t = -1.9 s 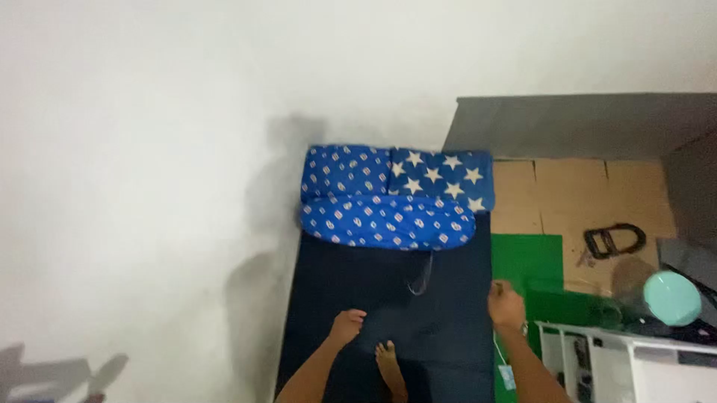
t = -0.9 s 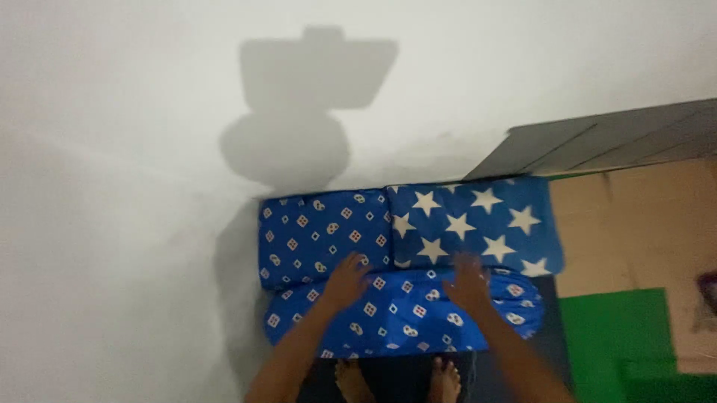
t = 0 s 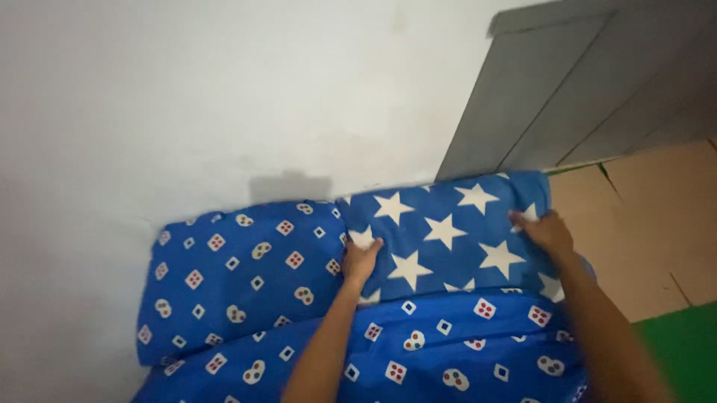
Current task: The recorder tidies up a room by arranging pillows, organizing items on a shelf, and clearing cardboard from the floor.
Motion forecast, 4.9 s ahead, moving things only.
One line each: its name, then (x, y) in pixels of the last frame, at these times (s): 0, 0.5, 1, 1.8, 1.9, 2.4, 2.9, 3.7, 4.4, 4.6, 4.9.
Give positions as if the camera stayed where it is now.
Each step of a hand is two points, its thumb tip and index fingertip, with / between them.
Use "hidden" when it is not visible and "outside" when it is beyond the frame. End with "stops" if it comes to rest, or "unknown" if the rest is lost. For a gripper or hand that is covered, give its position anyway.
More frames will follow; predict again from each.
blue pillow with white stars: (450, 237) (480, 280) outside stops
long blue dice-pattern bolster: (392, 353) (392, 353) (392, 353) outside outside (395, 399) outside (402, 273) (377, 237) stops
left hand: (378, 242)/(355, 241) (362, 251)/(346, 230) (326, 331)/(328, 292) outside/(292, 387) outside/(281, 390) outside outside/(230, 392) (126, 294)/(115, 305) (217, 289)/(174, 270) (244, 336)/(217, 300) (305, 368)/(309, 320)
right hand: (513, 215)/(542, 224) (568, 232)/(570, 237) (436, 345)/(413, 284) outside/(449, 356) outside/(451, 359) outside/(480, 397) (528, 378)/(545, 344) unknown

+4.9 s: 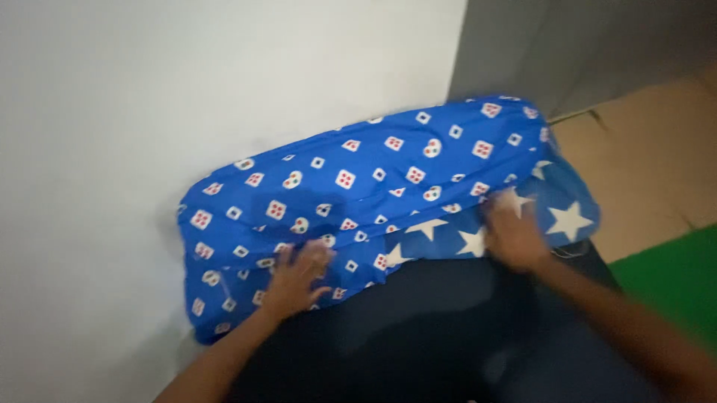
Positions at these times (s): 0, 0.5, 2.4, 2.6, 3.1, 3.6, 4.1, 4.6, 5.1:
left hand: (322, 288)/(319, 249) (225, 308)/(194, 295) (414, 343)/(416, 306) (436, 324)/(454, 299) (430, 311)/(445, 288) (488, 349)/(503, 346) outside outside outside
right hand: (489, 231)/(493, 213) (504, 207)/(514, 198) (444, 303)/(450, 277) (556, 344)/(571, 323) outside/(508, 382) outside outside outside outside

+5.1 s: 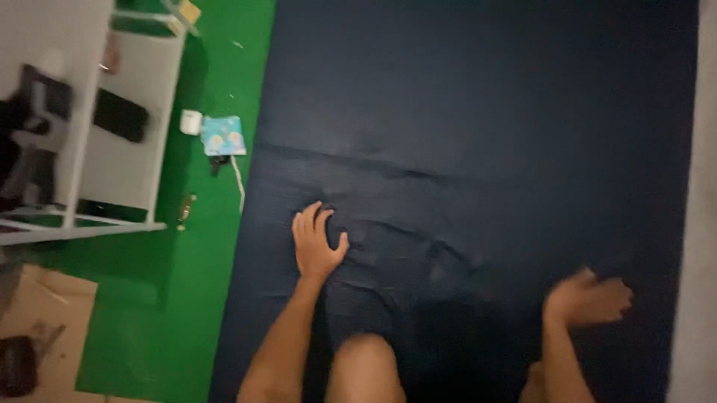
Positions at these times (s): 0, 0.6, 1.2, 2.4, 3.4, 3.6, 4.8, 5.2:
left hand: (342, 225)/(327, 204) (302, 235)/(280, 222) (269, 172)/(251, 185) (254, 230)/(243, 239) outside outside outside outside
right hand: (581, 257)/(615, 266) (406, 186)/(412, 180) (344, 147)/(370, 124) (268, 34)/(264, 11) unknown

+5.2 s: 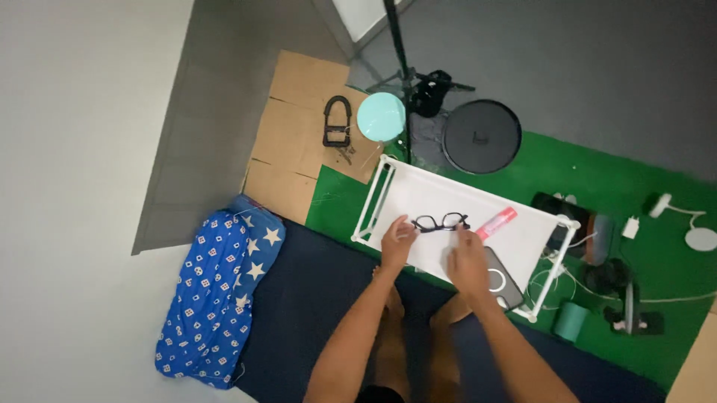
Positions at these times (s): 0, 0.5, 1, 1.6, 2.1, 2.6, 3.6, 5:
black-framed eyeglasses: (439, 223) (435, 216) (440, 211) (429, 207) (421, 219) (440, 233) (485, 260) (360, 349)
pink tube: (496, 223) (479, 218) (487, 215) (543, 277) (516, 273) (530, 280) (529, 276) (373, 360)
dark phone case with white ring: (500, 281) (500, 281) (500, 281) (500, 281) (487, 272) (504, 266) (493, 263) (363, 361)
left hand: (417, 231)/(408, 214) (407, 229)/(405, 222) (426, 232)/(418, 217) (423, 226)/(423, 220) (437, 238)/(420, 225) (447, 250)/(443, 245) (491, 268)/(490, 256) (375, 361)/(373, 349)
right hand: (454, 251)/(460, 222) (497, 233)/(496, 211) (500, 233)/(508, 218) (563, 290)/(559, 285) (506, 279)/(517, 269) (517, 285)/(526, 272) (520, 280)/(528, 267) (451, 373)/(440, 370)

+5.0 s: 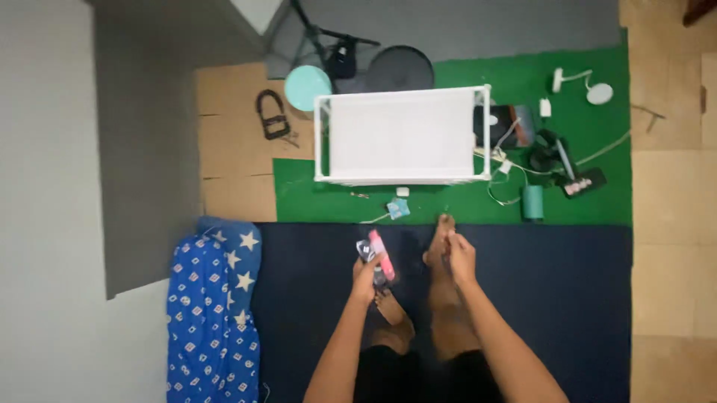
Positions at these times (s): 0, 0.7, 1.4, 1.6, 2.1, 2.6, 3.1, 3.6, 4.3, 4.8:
black-framed eyeglasses: (370, 260) (374, 292) (376, 231) (393, 230) (400, 223) (397, 222) (371, 223) (377, 230) (379, 228) (395, 226)
pink tube: (382, 255) (384, 288) (382, 228) (400, 225) (409, 219) (403, 216) (379, 220) (386, 227) (389, 225) (406, 223)
dark phone case with white ring: (375, 265) (382, 297) (380, 230) (398, 224) (405, 218) (402, 217) (375, 217) (384, 225) (385, 223) (402, 222)
white earbuds case: (402, 191) (402, 191) (404, 230) (418, 221) (416, 219) (408, 232) (378, 223) (385, 233) (388, 231) (404, 229)
light blue packet: (398, 208) (398, 208) (398, 208) (398, 208) (398, 208) (398, 208) (398, 208) (391, 258) (402, 251) (403, 257)
left hand: (384, 254)/(379, 249) (385, 284)/(379, 281) (385, 231)/(380, 229) (399, 224)/(393, 219) (410, 219)/(406, 216) (405, 218)/(403, 215) (378, 218)/(375, 215) (385, 226)/(381, 223) (387, 224)/(383, 220) (400, 221)/(399, 218)
right hand: (451, 233)/(442, 238) (445, 259)/(445, 263) (411, 235)/(401, 227) (419, 219)/(415, 207) (419, 220)/(413, 208) (411, 240)/(404, 223) (408, 225)/(405, 207) (397, 222)/(389, 203) (403, 204)/(401, 203) (404, 210)/(400, 207)

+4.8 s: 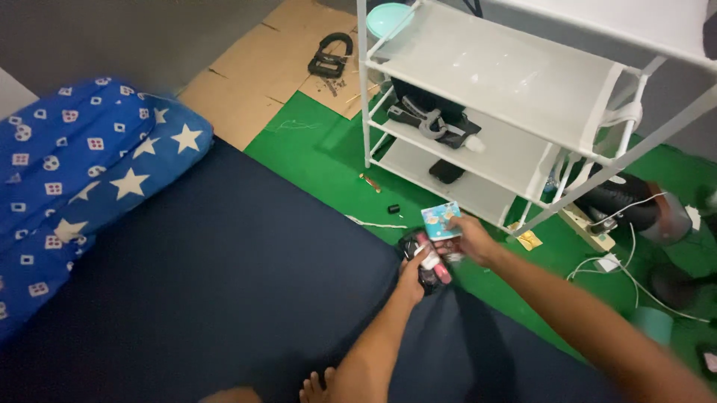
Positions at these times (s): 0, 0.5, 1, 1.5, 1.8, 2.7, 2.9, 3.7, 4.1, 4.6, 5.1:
pink tube: (434, 257) (439, 258) (446, 259) (425, 251) (424, 252) (425, 253) (427, 254) (427, 253) (421, 241) (439, 254) (447, 261)
dark phone case with white ring: (423, 263) (430, 263) (436, 267) (418, 260) (419, 265) (418, 265) (419, 266) (419, 266) (420, 259) (438, 270) (442, 274)
light blue packet: (441, 221) (418, 238) (422, 243) (392, 232) (385, 233) (389, 232) (386, 231) (387, 234) (400, 237) (423, 244) (450, 243)
gray and black hand gripper: (426, 122) (426, 122) (426, 122) (426, 122) (426, 122) (426, 122) (426, 122) (405, 149) (434, 214) (462, 247) (466, 260)
black plastic pouch: (456, 128) (456, 128) (456, 128) (456, 128) (456, 128) (470, 125) (484, 136) (477, 134) stops
left hand: (426, 249)/(426, 246) (406, 237)/(423, 233) (423, 242)/(427, 239) (405, 236)/(407, 232) (403, 242)/(406, 236) (406, 243)/(407, 236) (408, 244)/(409, 237) (409, 243)/(410, 235) (401, 238)/(412, 233) (417, 247)/(426, 241) (426, 250)/(435, 246)
right hand: (447, 224)/(441, 221) (423, 239)/(430, 235) (446, 225)/(449, 231) (452, 168)/(458, 169) (457, 142)/(470, 129) (455, 152)/(462, 132) (437, 146)/(451, 118) (418, 170)/(418, 146) (430, 217)/(444, 211) (463, 239)/(462, 257) (464, 256)/(460, 270)

